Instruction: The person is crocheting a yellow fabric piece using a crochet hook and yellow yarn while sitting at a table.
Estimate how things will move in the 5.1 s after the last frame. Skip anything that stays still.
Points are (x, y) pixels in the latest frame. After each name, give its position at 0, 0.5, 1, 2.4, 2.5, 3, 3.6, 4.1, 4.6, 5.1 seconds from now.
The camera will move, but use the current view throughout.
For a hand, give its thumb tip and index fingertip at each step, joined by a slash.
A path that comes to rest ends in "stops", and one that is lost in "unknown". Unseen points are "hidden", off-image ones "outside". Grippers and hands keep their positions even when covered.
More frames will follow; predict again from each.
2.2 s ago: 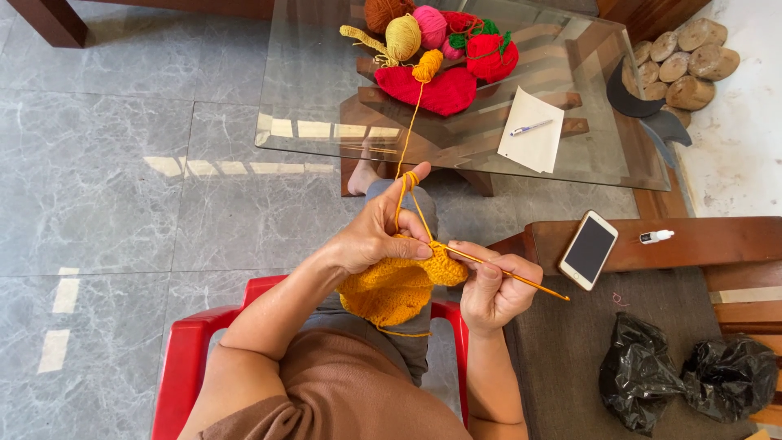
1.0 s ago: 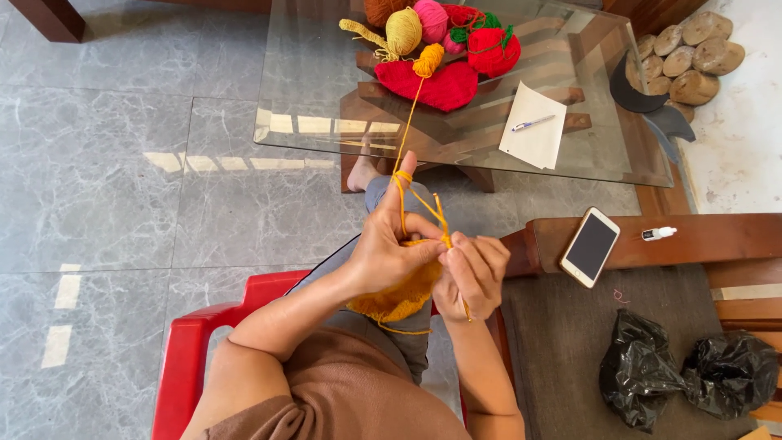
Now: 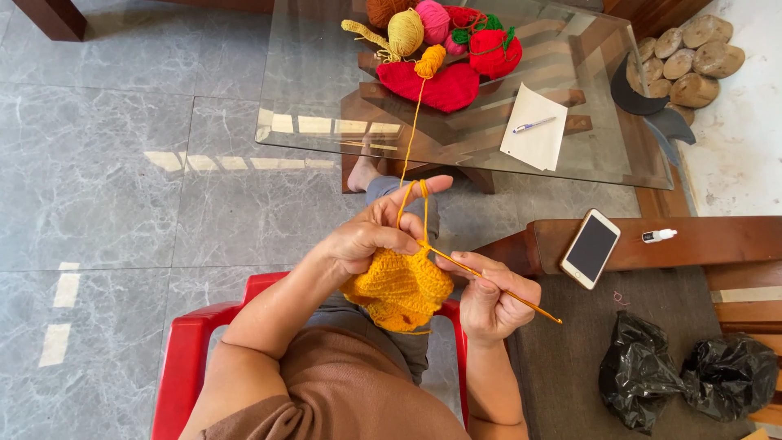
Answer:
orange metal crochet hook: (495, 285) (495, 290) (504, 274) (508, 275) (504, 281) (508, 256) (482, 226) (478, 227) (477, 226) (490, 234)
left hand: (416, 249)/(435, 180) (434, 258)/(435, 172) (427, 256)/(440, 182) (444, 254)/(446, 228) (442, 252)/(443, 228) (441, 249)/(442, 220) (448, 243)/(446, 207) (435, 235)/(441, 220) (429, 229)/(437, 215) (424, 231)/(429, 208)
right hand: (490, 284)/(480, 276) (488, 290)/(487, 282) (505, 275)/(495, 270) (510, 276)/(504, 268) (505, 283)/(501, 272) (517, 259)/(509, 253) (494, 224)/(484, 225) (492, 223)/(481, 223) (488, 224)/(477, 224) (474, 229)/(480, 230)

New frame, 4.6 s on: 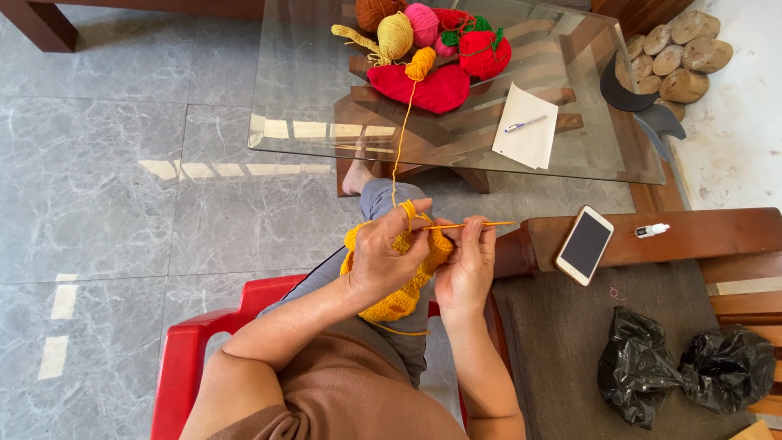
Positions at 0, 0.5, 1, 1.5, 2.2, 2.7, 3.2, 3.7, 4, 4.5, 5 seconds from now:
orange metal crochet hook: (469, 225) (481, 233) (476, 233) (475, 225) (485, 230) stops
left hand: (421, 230)/(428, 216) (416, 232)/(419, 209) (416, 233)/(417, 211) (420, 229)/(409, 209) (419, 230)/(415, 217) (417, 229)/(412, 221) (423, 231)/(412, 219) (431, 235)/(419, 211) (430, 235)/(417, 211) (423, 230)/(409, 210) (422, 230)/(404, 211)
right hand: (480, 223)/(469, 223) (466, 228)/(471, 229) (455, 229)/(463, 229) (465, 223)/(468, 221) (471, 226)/(476, 227) (464, 227)/(472, 229) stops

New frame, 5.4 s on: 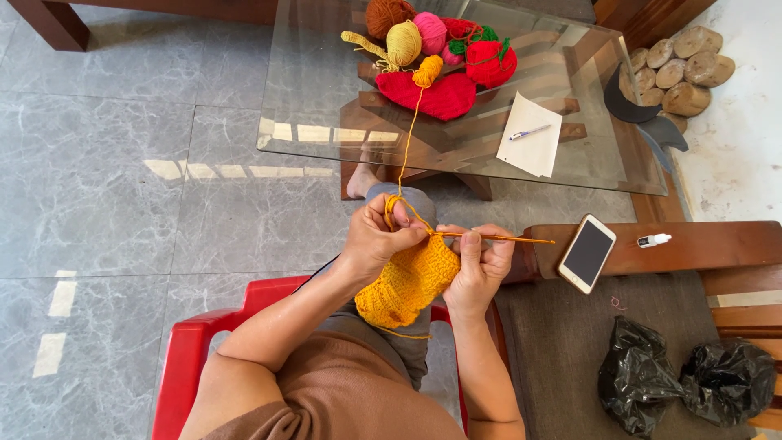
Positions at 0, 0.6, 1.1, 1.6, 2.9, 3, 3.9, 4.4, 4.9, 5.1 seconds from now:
orange metal crochet hook: (492, 237) (492, 237) (492, 238) (494, 240) (475, 229) (478, 230) (480, 243) (504, 262) (481, 257) (484, 251)
yellow crocheted fabric piece: (407, 281) (408, 281) (406, 281) (408, 281) (406, 279) (407, 276) (413, 292) (420, 297) (412, 291) (399, 268)
left hand: (429, 232)/(408, 221) (430, 236)/(404, 221) (428, 232)/(403, 219) (432, 232)/(407, 220) (442, 244)/(424, 177) (432, 239)/(430, 196) (430, 239)/(433, 167) (458, 271)/(420, 168) (450, 251)/(397, 170) (441, 239)/(380, 169)
right hand: (473, 230)/(478, 233) (473, 229)/(477, 233) (470, 229)/(478, 233) (470, 228)/(477, 233) (460, 230)/(460, 228) (466, 232)/(466, 229) (471, 250)/(470, 250) (474, 258)/(484, 256) (461, 251)/(460, 247) (466, 244)/(464, 241)

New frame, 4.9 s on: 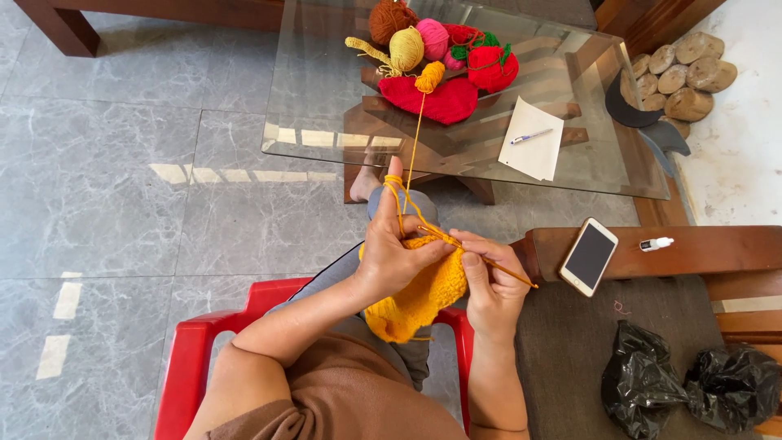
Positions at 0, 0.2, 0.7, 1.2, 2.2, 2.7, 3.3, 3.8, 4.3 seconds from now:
orange metal crochet hook: (483, 258) (486, 252) (474, 243) (484, 255) (497, 273) (499, 284) (499, 261) (482, 266) (497, 260)
yellow crocheted fabric piece: (414, 291) (402, 268) (414, 267) (417, 285) (405, 275) (399, 282) (403, 282) stops
left hand: (452, 251)/(400, 171) (444, 240)/(383, 171) (424, 259)/(401, 140) (387, 274)/(425, 159) (440, 259)/(438, 176) (425, 259)/(447, 196) (442, 270)/(448, 189) (441, 261)/(444, 195) (435, 265)/(448, 210)
right hand: (463, 251)/(462, 248) (468, 245)/(466, 242) (473, 240)/(466, 243) (480, 255)/(473, 256) (483, 268)/(480, 261) (491, 279)/(477, 272) (489, 257)/(483, 255) (481, 265)/(477, 256) (503, 256)/(492, 256)

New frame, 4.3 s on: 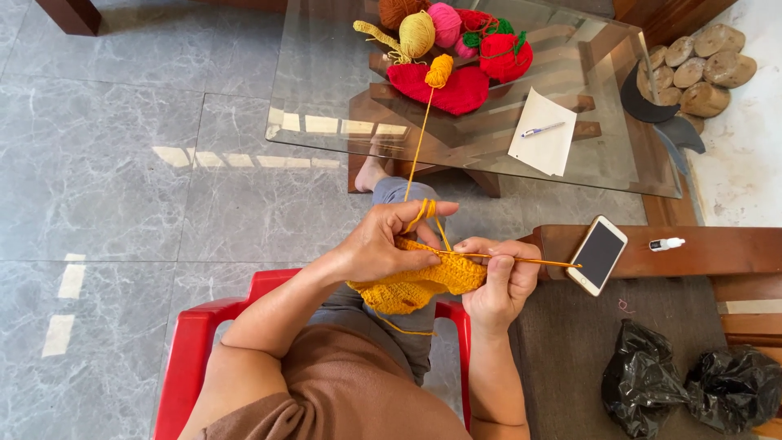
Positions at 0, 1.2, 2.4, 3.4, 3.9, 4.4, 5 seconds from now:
orange metal crochet hook: (506, 259) (458, 266) (504, 240) (518, 251) (519, 252) (473, 263) (517, 282)
yellow crocheted fabric piece: (413, 277) (405, 277) (427, 271) (437, 281) (431, 293) (411, 264) (412, 292)
left hand: (441, 263)/(457, 206) (451, 242)/(449, 180) (424, 221)/(418, 218) (443, 206)/(441, 178) (472, 273)/(434, 154) (465, 254)/(416, 163) (444, 265)/(442, 172)
right hand: (513, 256)/(501, 255) (448, 255)/(447, 252) (504, 239)/(491, 242) (521, 252)/(508, 256) (519, 252)/(508, 249) (461, 256)/(467, 256) (512, 279)/(503, 273)

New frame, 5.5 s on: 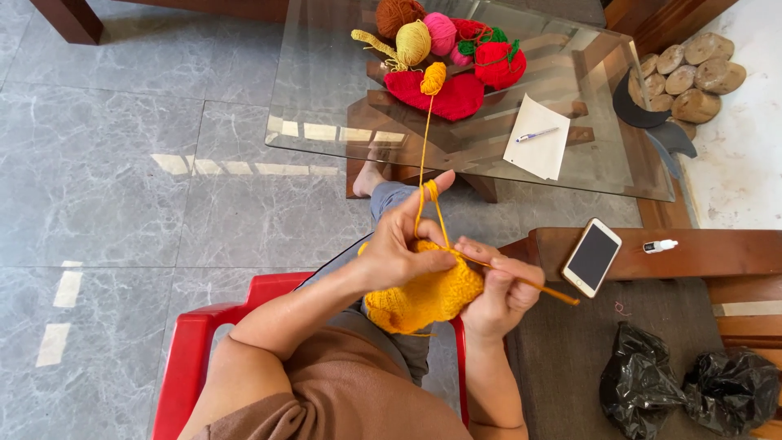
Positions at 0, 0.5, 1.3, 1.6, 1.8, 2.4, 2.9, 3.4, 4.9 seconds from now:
orange metal crochet hook: (512, 275) (480, 265) (501, 294) (498, 292) (500, 286) (501, 248) (502, 263) (502, 248) (510, 270)
yellow crocheted fabric piece: (422, 291) (408, 281) (406, 295) (406, 294) (403, 294) (422, 286) (419, 288) (415, 281) (406, 280)
left hand: (453, 264)/(448, 178) (454, 258)/(435, 170) (418, 254)/(452, 212) (419, 264)/(452, 214) (410, 266)/(451, 222) (433, 242)/(452, 222) (452, 264)/(444, 171) (447, 259)/(451, 186) (442, 245)/(440, 213)
right hand: (504, 272)/(495, 268) (465, 264)/(468, 256) (492, 291)/(487, 283) (487, 290)/(485, 282) (495, 286)/(492, 280) (494, 243)/(489, 245) (483, 249)/(484, 249) (507, 247)/(499, 246) (509, 269)/(502, 270)

